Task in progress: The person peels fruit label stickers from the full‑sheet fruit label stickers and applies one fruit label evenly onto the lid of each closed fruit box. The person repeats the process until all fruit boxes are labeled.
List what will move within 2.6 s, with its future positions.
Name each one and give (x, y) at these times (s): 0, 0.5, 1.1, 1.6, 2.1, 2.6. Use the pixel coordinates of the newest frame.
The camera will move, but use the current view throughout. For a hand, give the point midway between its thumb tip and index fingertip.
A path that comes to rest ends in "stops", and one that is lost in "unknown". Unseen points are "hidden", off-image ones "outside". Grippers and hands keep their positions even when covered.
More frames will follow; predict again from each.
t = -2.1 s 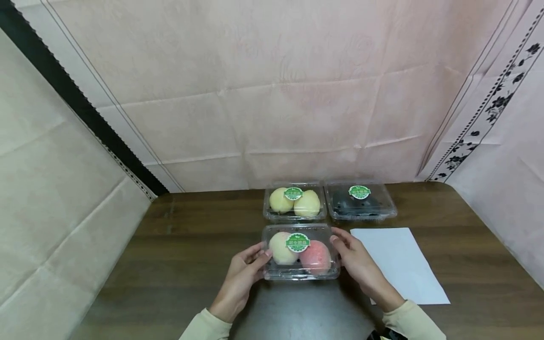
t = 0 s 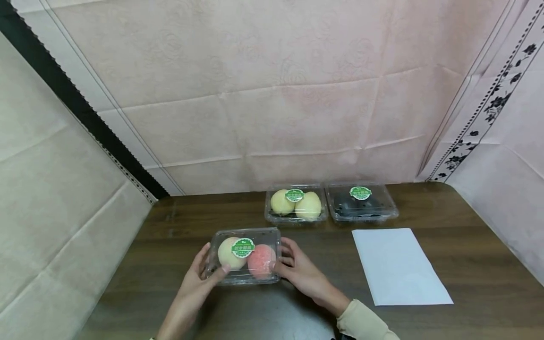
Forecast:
clear plastic box with a pale and a pink peach: (246, 256) (235, 255) (232, 246) (231, 235) (232, 228) (232, 221)
left hand: (215, 253) (213, 261) (209, 254) (210, 246) (210, 237) (210, 231)
right hand: (274, 250) (264, 246) (259, 246) (255, 240) (254, 234) (254, 231)

